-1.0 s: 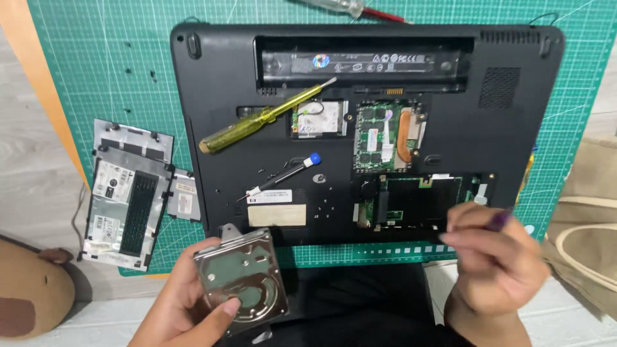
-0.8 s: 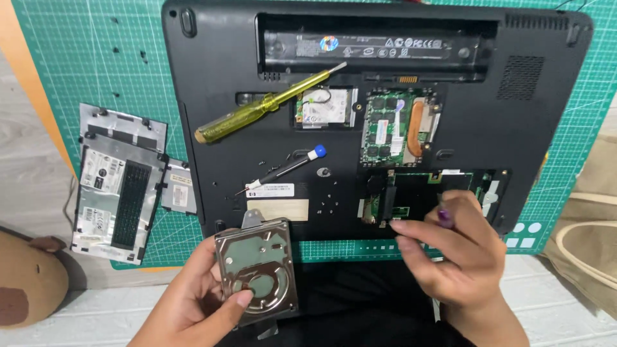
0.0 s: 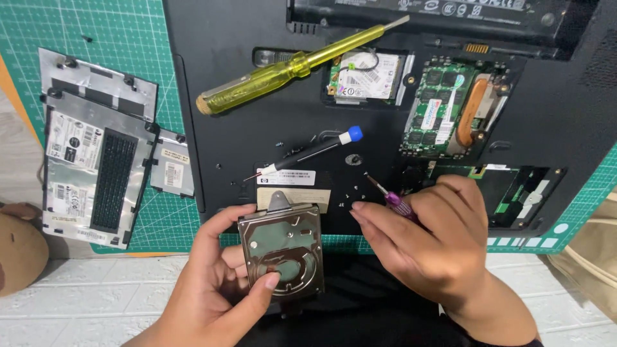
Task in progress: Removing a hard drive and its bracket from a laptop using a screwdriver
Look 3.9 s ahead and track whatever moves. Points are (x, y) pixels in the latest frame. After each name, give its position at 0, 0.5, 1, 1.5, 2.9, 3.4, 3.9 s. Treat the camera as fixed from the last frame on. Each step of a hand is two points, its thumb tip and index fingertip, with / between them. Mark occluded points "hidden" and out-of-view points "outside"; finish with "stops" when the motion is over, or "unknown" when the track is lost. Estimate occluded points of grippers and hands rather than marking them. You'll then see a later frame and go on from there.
silver hard drive with bracket: (282, 253) (289, 247) (290, 244) (294, 237) (301, 224) stops
purple precision screwdriver: (402, 207) (395, 197) (369, 197) (374, 199) (453, 241) (432, 256) (392, 282)
left hand: (275, 281)/(254, 207) (291, 301)/(258, 207) (285, 294)/(267, 199) (300, 274)/(273, 200) (304, 260)/(301, 200) stops
right hand: (355, 209)/(360, 207) (366, 204)/(365, 209) (337, 212)/(339, 211) (328, 203)/(327, 201) (407, 251)/(398, 212) (389, 264)/(395, 228) (388, 274)/(363, 251)

